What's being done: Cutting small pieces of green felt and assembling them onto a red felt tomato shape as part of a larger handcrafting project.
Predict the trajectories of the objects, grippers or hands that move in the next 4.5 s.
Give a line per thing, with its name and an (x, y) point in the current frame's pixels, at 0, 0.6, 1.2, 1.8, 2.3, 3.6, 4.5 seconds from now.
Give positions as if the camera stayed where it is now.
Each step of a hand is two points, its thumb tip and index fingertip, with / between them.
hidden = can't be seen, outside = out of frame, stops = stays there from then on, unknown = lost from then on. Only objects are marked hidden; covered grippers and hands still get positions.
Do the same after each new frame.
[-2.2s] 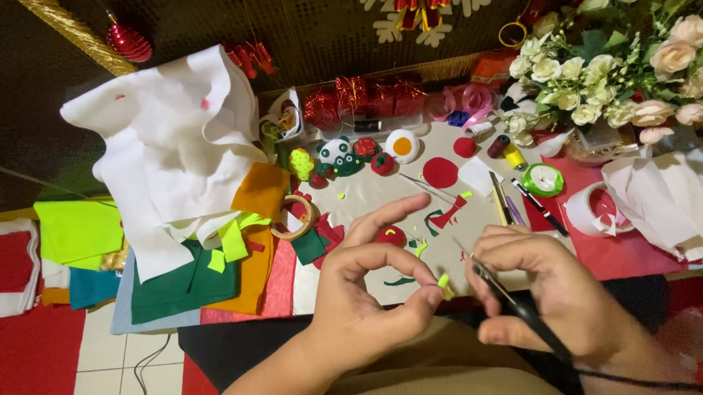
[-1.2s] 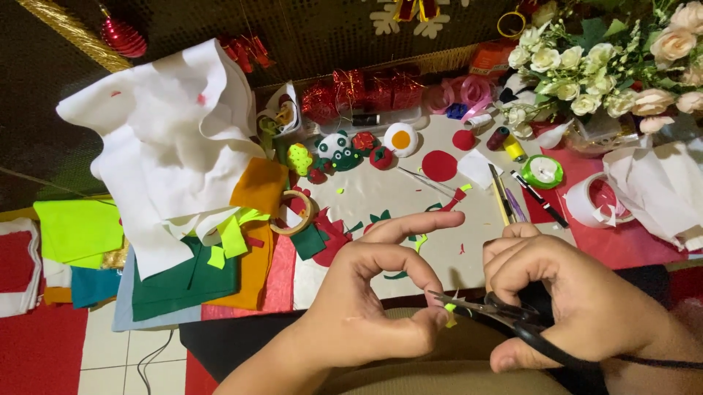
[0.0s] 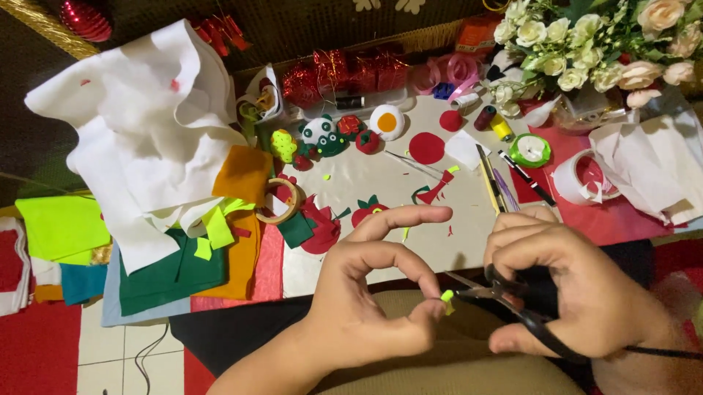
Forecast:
black-handled scissors: (507, 300) (545, 270) (522, 262) (484, 302) (484, 303) (516, 316) (490, 308)
small neon green felt piece: (448, 301) (441, 276) (451, 275) (448, 269) (447, 272) (428, 268) (447, 280)
left hand: (431, 321)/(428, 308) (431, 296)/(424, 288) (442, 297)/(439, 284) (441, 293)/(433, 282) (441, 297)/(432, 284) (423, 289)/(418, 278) (436, 307)/(431, 295)
right hand: (492, 353)/(526, 307) (499, 313)/(491, 289) (467, 303)/(468, 283) (457, 365)/(465, 310) (454, 367)/(483, 323) (503, 383)/(483, 306) (473, 389)/(501, 315)

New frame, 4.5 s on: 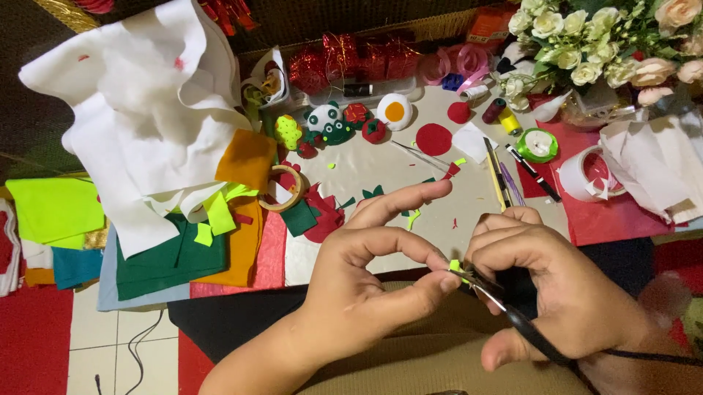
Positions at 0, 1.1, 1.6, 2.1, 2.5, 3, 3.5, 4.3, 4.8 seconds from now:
black-handled scissors: (497, 298) (493, 296) (492, 291) (494, 292) (494, 291) (494, 290) (489, 288) (473, 269) (472, 270)
small neon green felt piece: (457, 269) (452, 264) (451, 257) (453, 259) (453, 257) (453, 261) (448, 255) (444, 242) (443, 242)
left hand: (444, 295)/(440, 283) (437, 288)/(435, 279) (438, 283)/(436, 274) (442, 286)/(436, 277) (443, 286)/(438, 276) (425, 283)/(426, 260) (433, 278)/(431, 261) (435, 259)/(430, 248) (436, 258)/(429, 249)
right hand: (478, 378)/(507, 306) (475, 370)/(501, 298) (472, 360)/(502, 299) (486, 367)/(479, 282) (469, 359)/(504, 292) (469, 356)/(513, 291) (461, 353)/(507, 293) (447, 341)/(473, 288) (452, 344)/(458, 276)

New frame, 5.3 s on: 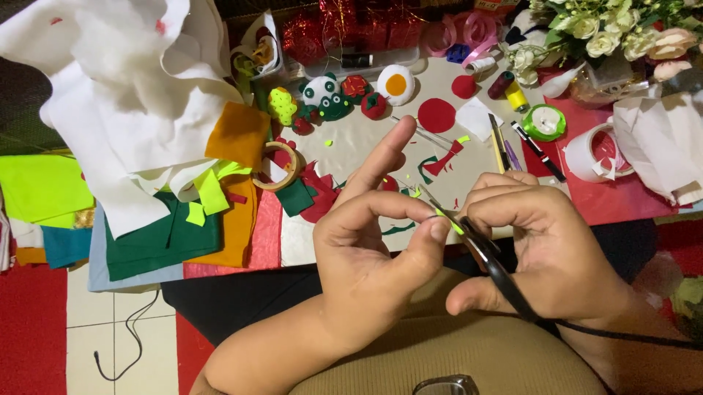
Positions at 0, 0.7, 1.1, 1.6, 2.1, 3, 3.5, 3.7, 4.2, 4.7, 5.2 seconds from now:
black-handled scissors: (481, 250) (489, 239) (528, 206) (575, 196) outside (541, 185) stops
small neon green felt piece: (451, 224) (440, 211) (448, 220) (462, 246) (380, 230) (441, 261) (437, 292) (440, 309) (445, 258) (506, 208) (507, 191)
left hand: (442, 238)/(437, 229) (433, 229)/(428, 222) (435, 239)/(431, 225) (448, 260)/(446, 252) (373, 236)/(369, 236) (429, 282)/(425, 268) (424, 308)/(433, 274) (430, 312)/(436, 292) (445, 290)/(423, 262) (323, 219)/(325, 215) (221, 232)/(199, 232)
right hand: (446, 315)/(485, 265) (461, 302)/(483, 262) (470, 249)/(464, 225) (512, 239)/(514, 229) (680, 194)/outside (449, 281)/(444, 267) (450, 311)/(465, 310) (450, 319)/(475, 323) (456, 276)/(464, 286) (511, 233)/(514, 221) (510, 210)/(504, 204)

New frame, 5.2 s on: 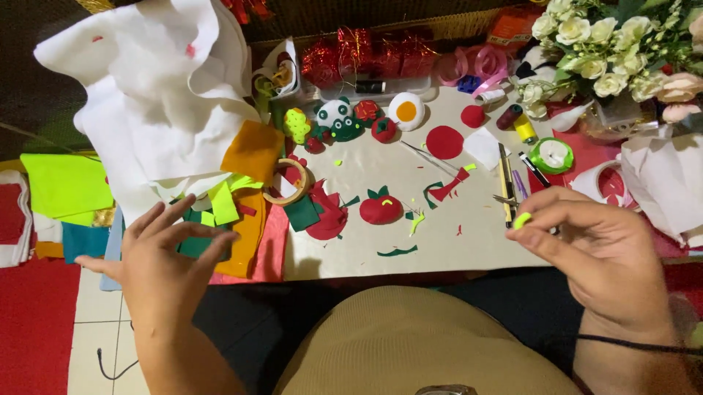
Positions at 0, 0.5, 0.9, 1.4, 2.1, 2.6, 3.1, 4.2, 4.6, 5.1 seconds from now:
small neon green felt piece: (522, 221) (490, 255) (465, 280) (461, 289) (467, 293) (468, 292) (426, 256) (416, 218) (415, 225) (437, 221)
yellow utility knife: (506, 184) (506, 184) (506, 184) (506, 184) (506, 184) (506, 184) (506, 184) (559, 113) (572, 142) (547, 140)
left hand: (243, 240)/(223, 238) (234, 211)/(211, 230) (423, 315)/(426, 297) (439, 312)/(435, 301) (454, 308)/(445, 296) (461, 306)/(455, 291) (416, 274)/(421, 259) (414, 233)/(413, 224) (411, 242)/(411, 229) (476, 322)/(485, 305)
right hand: (525, 240)/(518, 233) (490, 277)/(492, 263) (487, 266)/(477, 259) (514, 301)/(497, 247) (481, 308)/(477, 292) (476, 306)/(477, 273) (529, 237)/(538, 175) (581, 111)/(572, 102) (567, 160)/(556, 146) (544, 194)/(531, 122)

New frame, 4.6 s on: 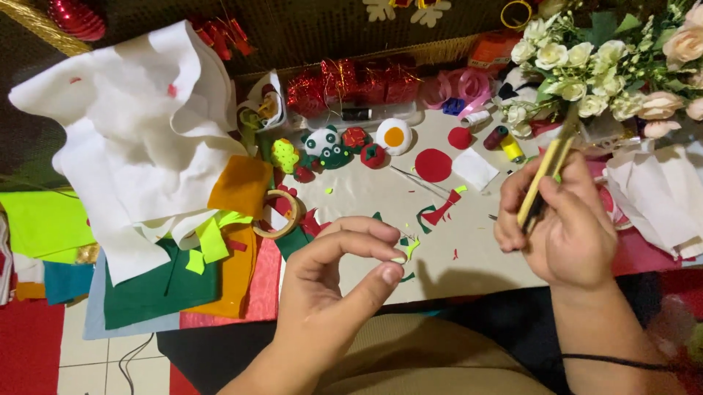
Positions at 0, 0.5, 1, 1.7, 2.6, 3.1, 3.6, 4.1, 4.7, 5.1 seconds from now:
small neon green felt piece: (398, 260) (418, 257) (442, 253) (409, 195) (416, 209) (451, 309) (409, 259) (390, 245) (425, 313) (416, 304)
yellow utility knife: (546, 176) (520, 180) (516, 203) (447, 182) (499, 211) (487, 310) (501, 255) (526, 273) (510, 318) (501, 346)
left hand: (395, 278)/(393, 265) (462, 366)/(471, 345) (427, 270)/(433, 252) (402, 203)/(399, 200) (415, 227)/(413, 208) (446, 318)/(440, 296) (413, 274)/(409, 261) (385, 255)/(388, 247) (426, 324)/(425, 309) (417, 316)/(418, 303)
right hand: (547, 181)/(535, 167) (526, 218)/(508, 146) (532, 208)/(502, 187) (421, 202)/(418, 196) (520, 181)/(479, 163) (483, 306)/(491, 281) (513, 272)/(472, 216) (550, 312)/(524, 223) (504, 336)/(508, 288) (499, 355)/(485, 308)

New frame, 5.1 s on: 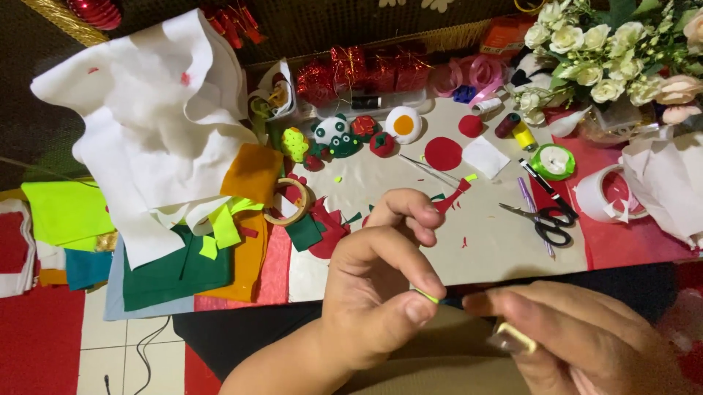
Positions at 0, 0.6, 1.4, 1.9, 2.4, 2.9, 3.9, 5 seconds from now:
small neon green felt piece: (426, 295) (475, 372) (474, 382) (471, 381) (466, 369) (468, 370) (473, 371) (463, 288)
yellow utility knife: (514, 338) (547, 345) (540, 347) (535, 346) (531, 337) (534, 338) (537, 339) (500, 264)
left hand: (427, 306)/(428, 293) (466, 360)/(460, 352) (466, 367)/(457, 361) (465, 364)/(454, 359) (466, 354)/(451, 345) (467, 355)/(452, 346) (471, 356)/(457, 348) (445, 270)/(445, 245)
right hand: (511, 349)/(497, 302) (501, 361)/(532, 314) (498, 370)/(522, 324) (492, 364)/(513, 323) (487, 358)/(497, 350) (488, 353)/(501, 353) (493, 356)/(500, 350) (475, 274)/(490, 260)

